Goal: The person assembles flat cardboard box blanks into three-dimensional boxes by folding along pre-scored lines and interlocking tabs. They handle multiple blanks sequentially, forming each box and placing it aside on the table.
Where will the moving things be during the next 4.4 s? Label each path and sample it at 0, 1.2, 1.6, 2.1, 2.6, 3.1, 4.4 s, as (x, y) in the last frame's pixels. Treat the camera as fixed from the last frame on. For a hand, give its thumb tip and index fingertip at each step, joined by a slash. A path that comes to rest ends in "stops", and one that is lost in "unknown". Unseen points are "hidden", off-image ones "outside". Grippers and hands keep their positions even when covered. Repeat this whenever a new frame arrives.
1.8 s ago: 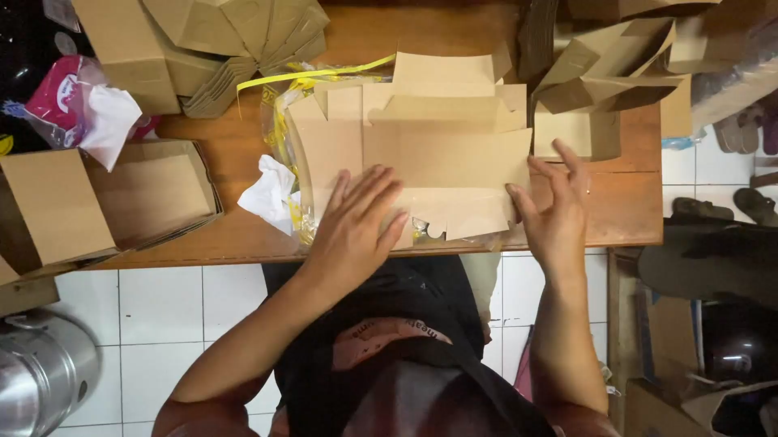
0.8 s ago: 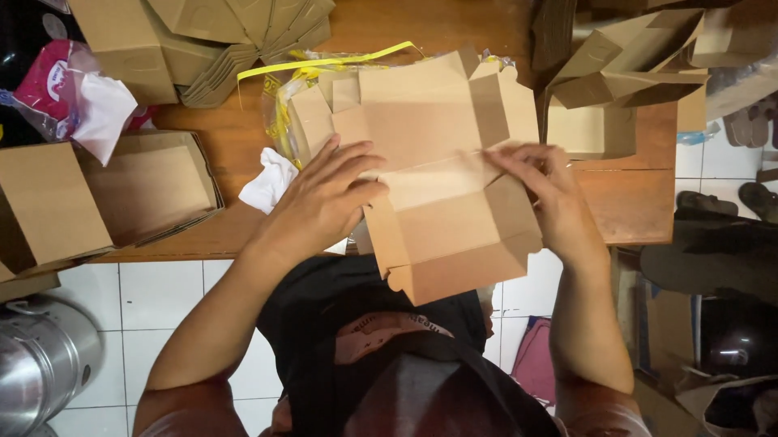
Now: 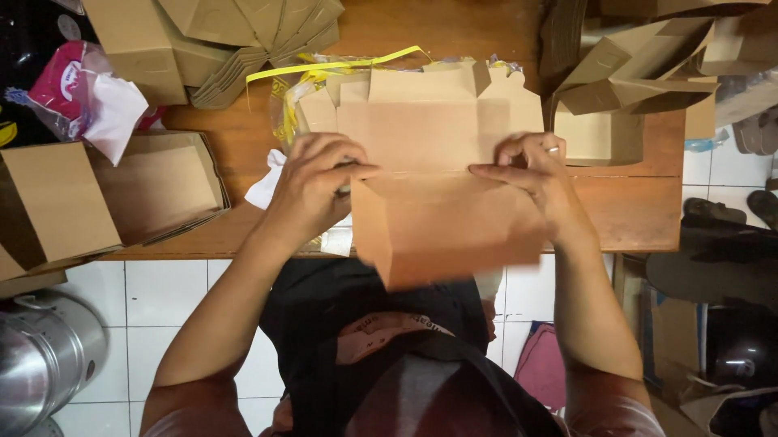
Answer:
brown cardboard box blank: (435, 180) (432, 122) (432, 122) (430, 120) (440, 109) (457, 127) (428, 195)
left hand: (365, 186)/(371, 180) (416, 202)/(403, 156) (410, 211)/(417, 167) (412, 202)/(397, 174) (393, 181)/(364, 129) (396, 188)/(383, 130) (365, 160)/(328, 115)
right hand: (491, 182)/(480, 175) (443, 191)/(477, 143) (442, 205)/(449, 162) (443, 206)/(445, 167) (454, 165)/(456, 149) (494, 162)/(547, 116) (475, 169)/(483, 140)

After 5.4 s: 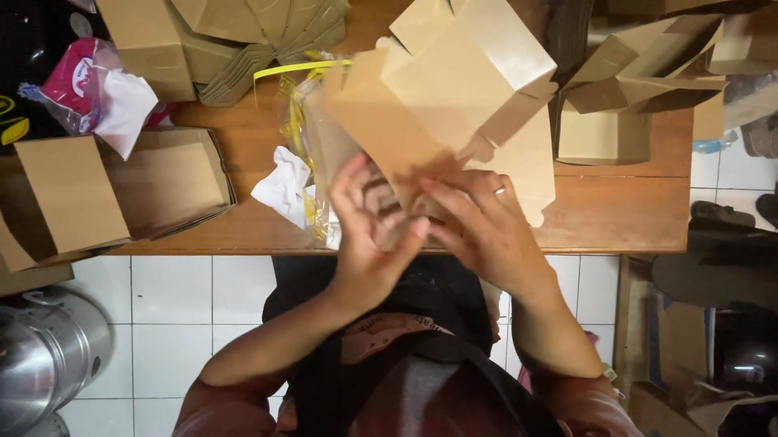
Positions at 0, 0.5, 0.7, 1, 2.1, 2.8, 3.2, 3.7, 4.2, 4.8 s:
brown cardboard box blank: (438, 95) (423, 117) (425, 111) (431, 112) (436, 118) (434, 118) (435, 116) (435, 108) (429, 107) (459, 104)
left hand: (430, 228)/(363, 157) (385, 201)/(383, 200) (385, 207)/(386, 204) (393, 216)/(390, 202) (426, 249)/(433, 195) (396, 246)/(401, 204) (373, 223)/(376, 202) (354, 204)/(354, 184) (367, 171)/(350, 152) (409, 186)/(400, 148)
right hand: (423, 223)/(421, 183) (476, 222)/(481, 208) (486, 216)/(487, 196) (472, 223)/(473, 197) (432, 222)/(436, 195) (469, 230)/(503, 184) (516, 227)/(522, 201) (515, 201)/(514, 184) (496, 198)/(497, 170) (528, 186)/(535, 150)

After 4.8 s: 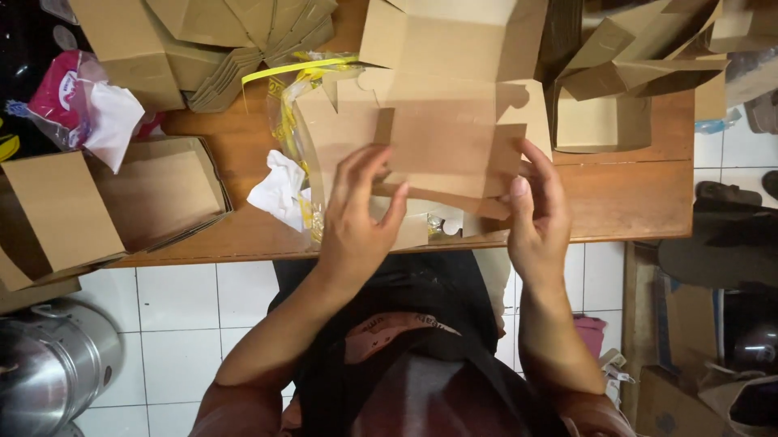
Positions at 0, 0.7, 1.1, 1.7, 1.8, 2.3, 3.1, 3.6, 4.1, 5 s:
brown cardboard box blank: (450, 100) (439, 103) (440, 110) (447, 107) (449, 109) (470, 143) (443, 137) (440, 133) (425, 121) (433, 128)
left hand: (404, 186)/(392, 147) (492, 231)/(476, 190) (445, 209)/(446, 194) (468, 221)/(458, 194) (467, 190)/(448, 152) (487, 154)/(480, 148) (481, 184)/(480, 172) (481, 191)/(479, 162) (461, 190)/(473, 186) (479, 185)/(473, 174)
right hand: (525, 180)/(530, 142) (499, 186)/(497, 164) (493, 181)/(502, 147) (503, 147)/(508, 108) (497, 156)/(502, 117) (498, 202)/(498, 171) (494, 169)/(520, 169) (499, 172)/(517, 167) (485, 192)/(503, 159) (498, 178)/(531, 142)

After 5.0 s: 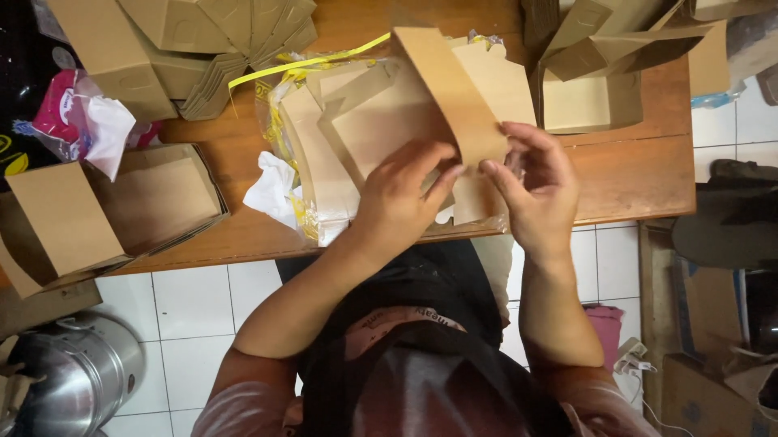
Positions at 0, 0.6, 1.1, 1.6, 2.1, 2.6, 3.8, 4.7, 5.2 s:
brown cardboard box blank: (413, 115) (413, 117) (408, 115) (405, 113) (402, 114) (408, 113) (465, 99) (396, 123) (396, 102)
left hand: (462, 168)/(456, 158) (458, 179)/(446, 170) (443, 171)/(437, 168) (446, 176)/(433, 172) (449, 176)/(440, 175) (450, 168)/(447, 161) (435, 190)/(478, 172) (448, 130)/(456, 153) (458, 155)/(455, 144)
right hand: (483, 161)/(512, 122) (481, 166)/(498, 136) (475, 161)/(486, 143) (467, 162)/(481, 142) (466, 161)/(491, 136) (472, 157)/(494, 129) (580, 103)/(599, 63) (471, 166)/(480, 132) (469, 142)/(488, 138)

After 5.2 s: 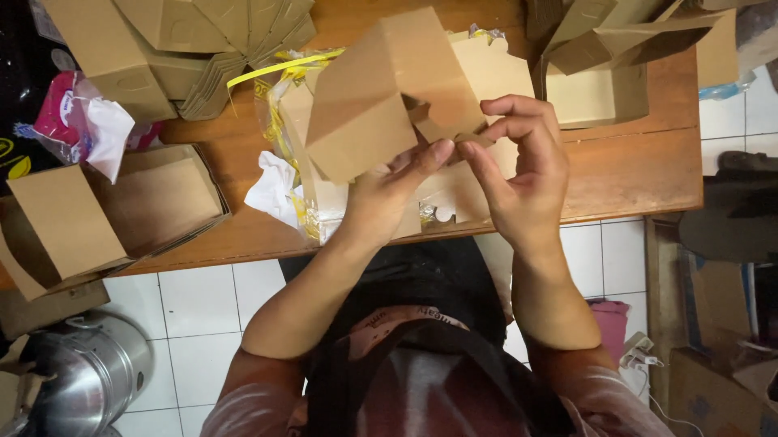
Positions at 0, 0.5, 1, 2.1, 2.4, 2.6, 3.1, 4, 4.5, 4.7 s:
brown cardboard box blank: (391, 100) (379, 115) (441, 89) (405, 114) (397, 116) (397, 116) (392, 120) (347, 131) (354, 109) (354, 109)
left hand: (455, 152)/(453, 142) (439, 144)/(449, 137) (442, 157)/(442, 154) (417, 150)/(415, 171) (416, 148)/(415, 170) (416, 148)/(412, 171) (429, 160)/(420, 175) (393, 178)/(370, 174) (327, 199)/(297, 187) (298, 228)/(218, 215)
right hand: (466, 140)/(486, 135) (462, 138)/(486, 127) (465, 137)/(521, 108) (437, 203)/(441, 176) (444, 205)/(431, 169) (434, 201)/(426, 176) (453, 202)/(448, 180) (455, 174)/(452, 132) (465, 164)/(508, 106) (546, 126)/(608, 88)

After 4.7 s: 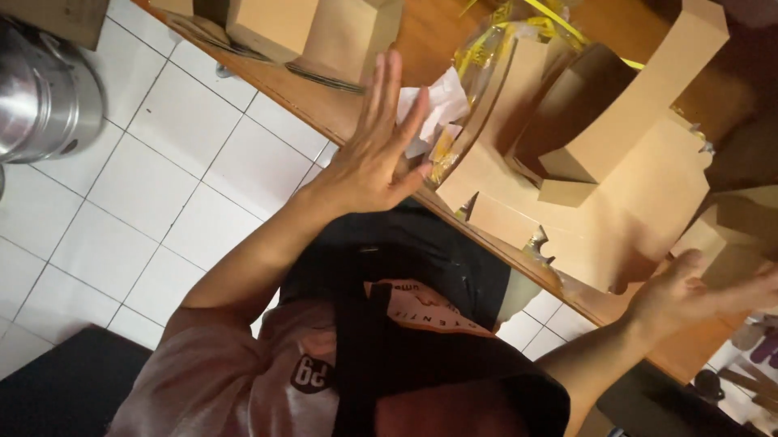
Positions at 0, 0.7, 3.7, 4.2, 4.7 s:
crumpled white tissue: (435, 104) (418, 103) (434, 122) (437, 122) (427, 125)
left hand: (437, 163)/(425, 99) (409, 113)/(434, 108) (421, 104)/(428, 126) (422, 101)/(430, 126) (426, 123)/(438, 96)
right hand: (702, 256)/(774, 270) (654, 315)/(679, 326) outside unknown

